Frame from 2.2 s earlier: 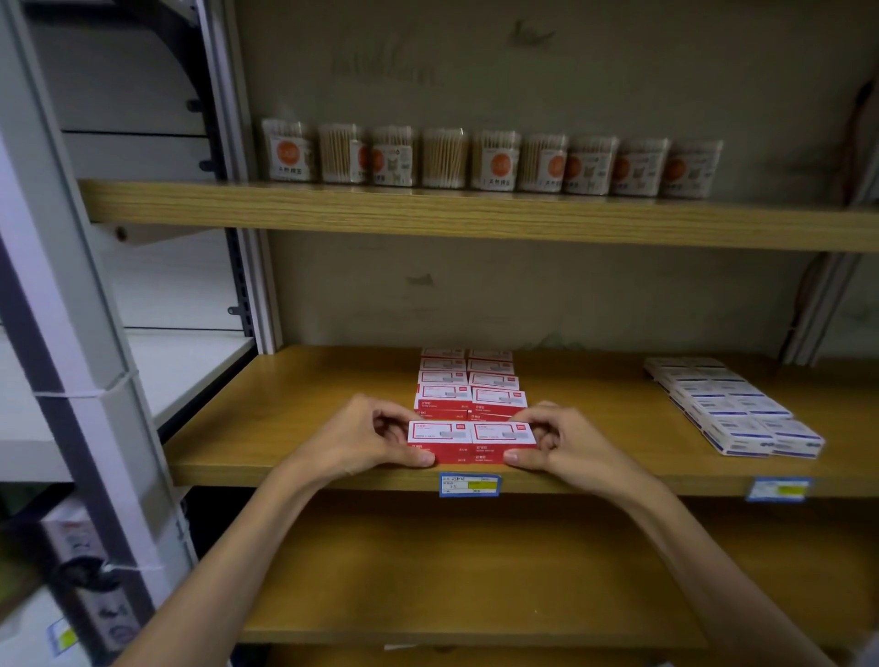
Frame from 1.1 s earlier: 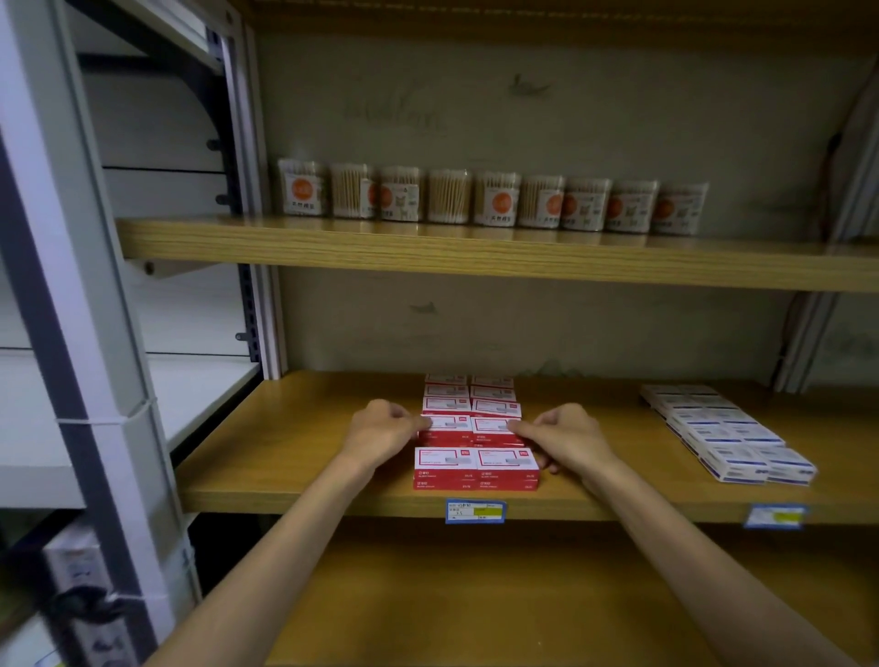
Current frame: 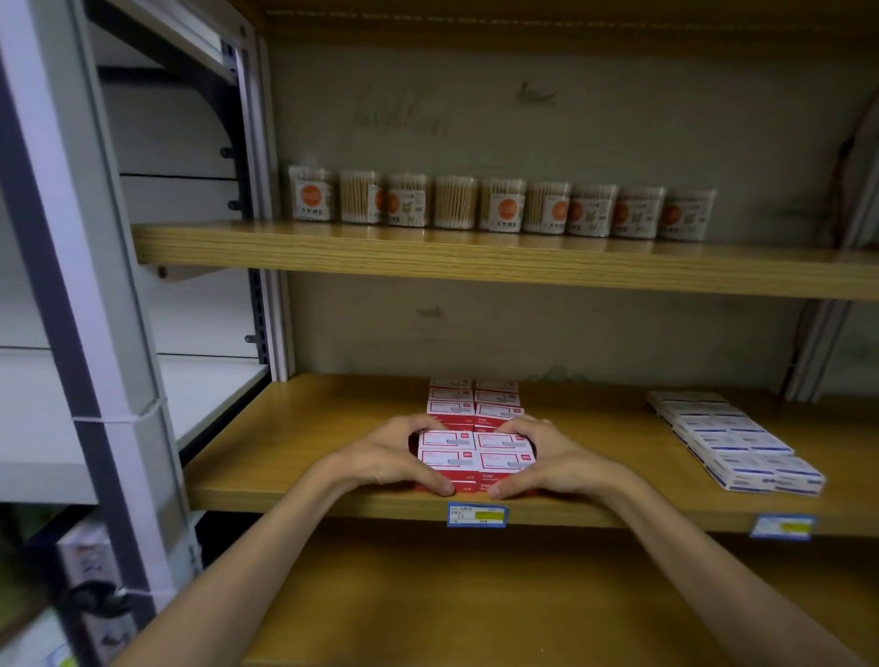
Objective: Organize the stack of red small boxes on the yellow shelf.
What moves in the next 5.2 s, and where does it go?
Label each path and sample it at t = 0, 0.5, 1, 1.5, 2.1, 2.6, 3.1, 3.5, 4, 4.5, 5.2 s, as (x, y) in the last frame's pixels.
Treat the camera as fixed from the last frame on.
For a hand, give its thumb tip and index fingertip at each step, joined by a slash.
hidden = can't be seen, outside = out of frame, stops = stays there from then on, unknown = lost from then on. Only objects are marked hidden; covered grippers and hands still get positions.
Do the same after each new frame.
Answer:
left hand: (453, 492)/(451, 434) (469, 487)/(461, 428) (435, 494)/(432, 423) (430, 482)/(428, 432) (432, 490)/(425, 445) (468, 499)/(451, 431) (468, 434)/(454, 426) (419, 391)/(420, 403) (438, 404)/(434, 408) (448, 417)/(449, 428) (442, 500)/(458, 420)
right hand: (488, 493)/(489, 436) (485, 494)/(484, 434) (516, 503)/(511, 427) (523, 493)/(519, 434) (521, 496)/(518, 440) (498, 500)/(497, 435) (496, 479)/(495, 431) (511, 406)/(523, 430) (508, 415)/(511, 405) (497, 426)/(487, 425) (498, 502)/(480, 420)

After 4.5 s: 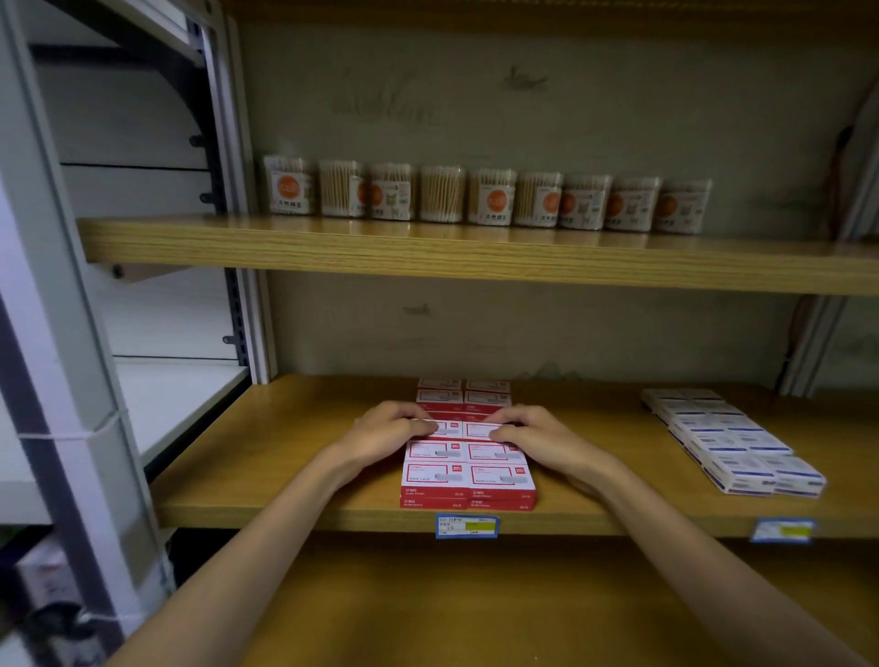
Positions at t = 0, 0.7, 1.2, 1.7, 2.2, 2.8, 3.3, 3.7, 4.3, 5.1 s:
left hand: (437, 421)/(439, 432) (430, 511)/(448, 424) (446, 486)/(434, 400) (422, 508)/(430, 418) (408, 513)/(424, 421) (413, 381)/(413, 394) (418, 391)/(410, 398) (432, 408)/(432, 415) (416, 375)/(413, 384) (423, 385)/(424, 385)
right hand: (489, 430)/(478, 428) (490, 512)/(471, 423) (479, 471)/(484, 403) (505, 522)/(498, 422) (492, 499)/(490, 415) (507, 391)/(514, 407) (498, 394)/(512, 402) (486, 411)/(482, 411) (507, 390)/(508, 387) (483, 393)/(484, 402)

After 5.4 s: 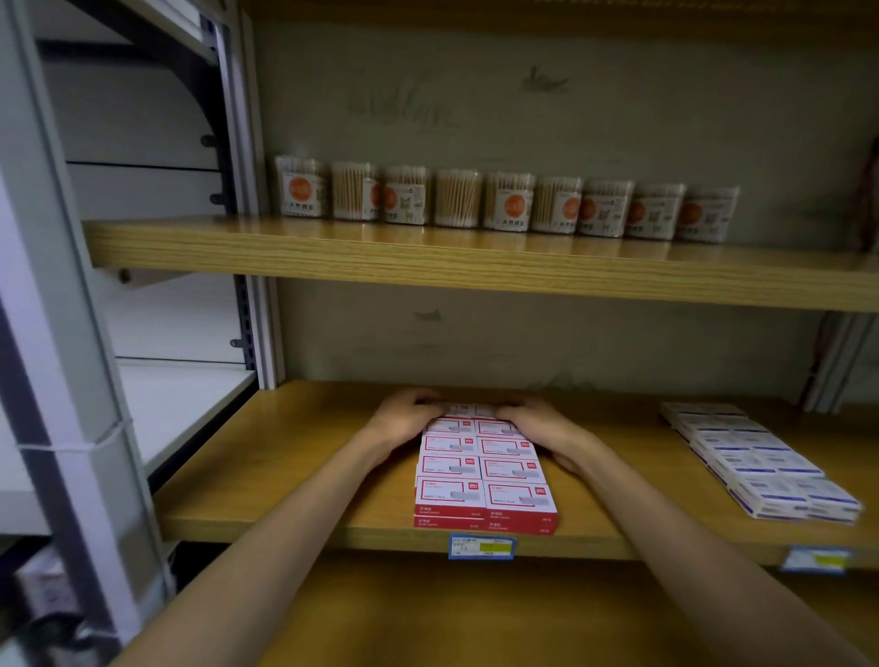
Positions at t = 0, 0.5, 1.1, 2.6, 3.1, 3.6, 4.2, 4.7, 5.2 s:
left hand: (448, 406)/(445, 402) (461, 403)/(454, 407) (441, 377)/(437, 392) (459, 523)/(435, 459) (426, 380)/(426, 405) (425, 379)/(432, 391) (468, 406)/(460, 414) (465, 403)/(466, 412) (439, 382)/(463, 413)
right hand: (491, 411)/(488, 420) (493, 410)/(495, 427) (519, 397)/(513, 407) (509, 521)/(508, 453) (514, 401)/(520, 410) (510, 411)/(527, 406) (493, 411)/(488, 424) (493, 408)/(489, 423) (514, 401)/(522, 401)

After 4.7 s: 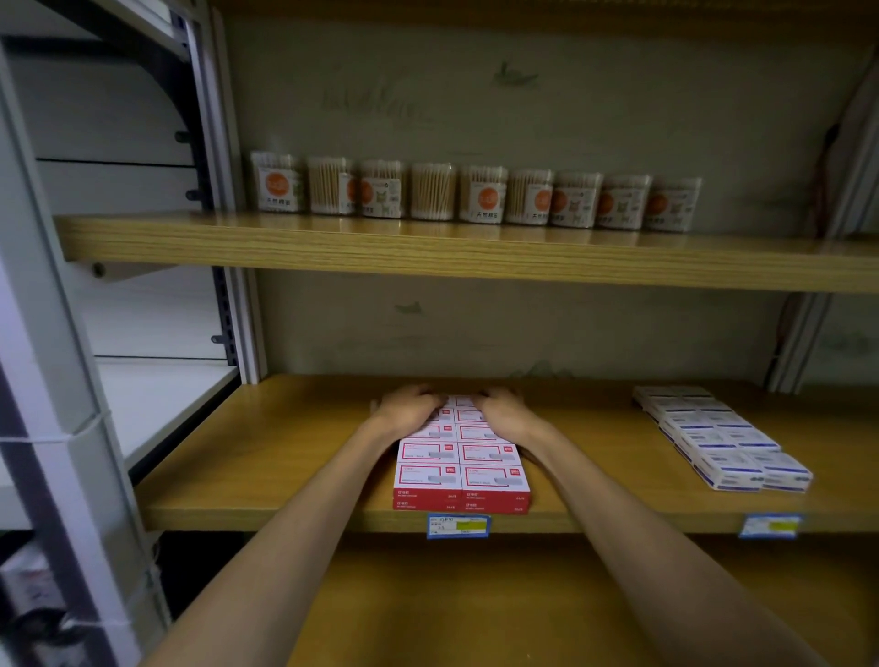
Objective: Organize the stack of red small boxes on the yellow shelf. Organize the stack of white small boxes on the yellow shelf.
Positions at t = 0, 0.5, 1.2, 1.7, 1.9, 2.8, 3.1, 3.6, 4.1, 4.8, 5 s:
bunch of small white boxes: (758, 470) (758, 470) (758, 470) (758, 470) (758, 470) (727, 477) (736, 479) (730, 482) (735, 481) (745, 483) (745, 483)
left hand: (444, 391)/(445, 400) (415, 369)/(439, 399) (422, 488)/(403, 456) (531, 495)/(530, 473) (658, 500)/(652, 485) (764, 490)/(749, 461) (771, 464)/(735, 439) (779, 466)/(723, 436) (751, 495)/(719, 441) (740, 417)/(707, 413) (723, 410)/(687, 413)
right hand: (472, 395)/(469, 411) (489, 387)/(499, 388) (510, 458)/(514, 437) (609, 475)/(598, 452) (705, 475)/(687, 453) (807, 487)/(784, 461) (822, 467)/(794, 448) (789, 453)/(758, 432) (781, 464)/(744, 435) (781, 429)/(755, 408) (759, 421)/(730, 406)

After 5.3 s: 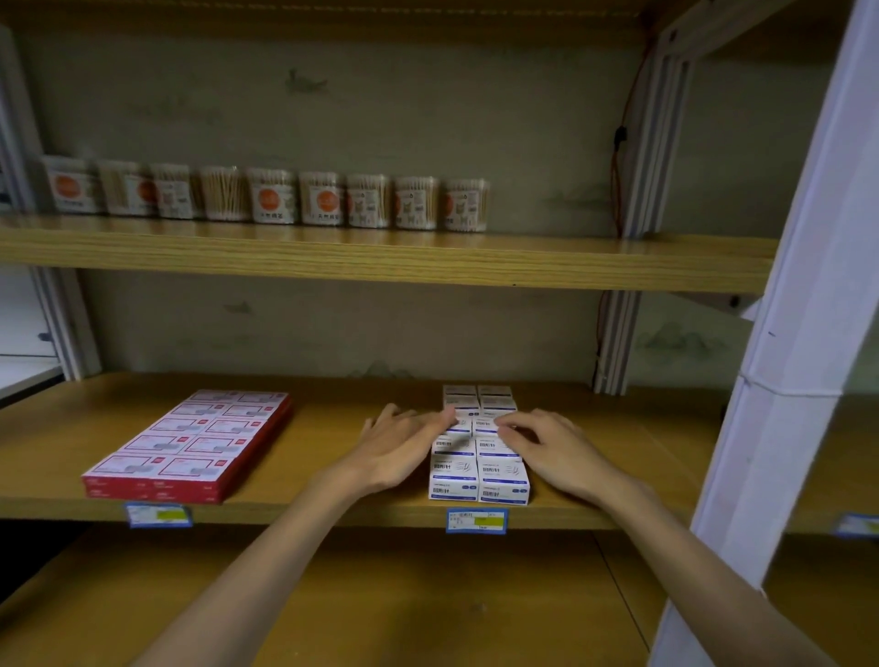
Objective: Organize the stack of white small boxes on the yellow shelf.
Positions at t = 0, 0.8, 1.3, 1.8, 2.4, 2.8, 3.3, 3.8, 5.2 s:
left hand: (453, 408)/(450, 411) (464, 499)/(453, 421) (447, 415)/(430, 400) (439, 398)/(441, 392) (446, 394)/(447, 394) (448, 396)/(444, 399) (464, 366)/(450, 390) (454, 373)/(445, 391) (468, 496)/(449, 437)
right hand: (500, 427)/(493, 414) (495, 494)/(492, 417) (502, 424)/(524, 410) (514, 402)/(521, 384) (491, 414)/(489, 406) (491, 414)/(488, 407) (487, 386)/(491, 416) (486, 394)/(481, 410) (486, 470)/(489, 427)

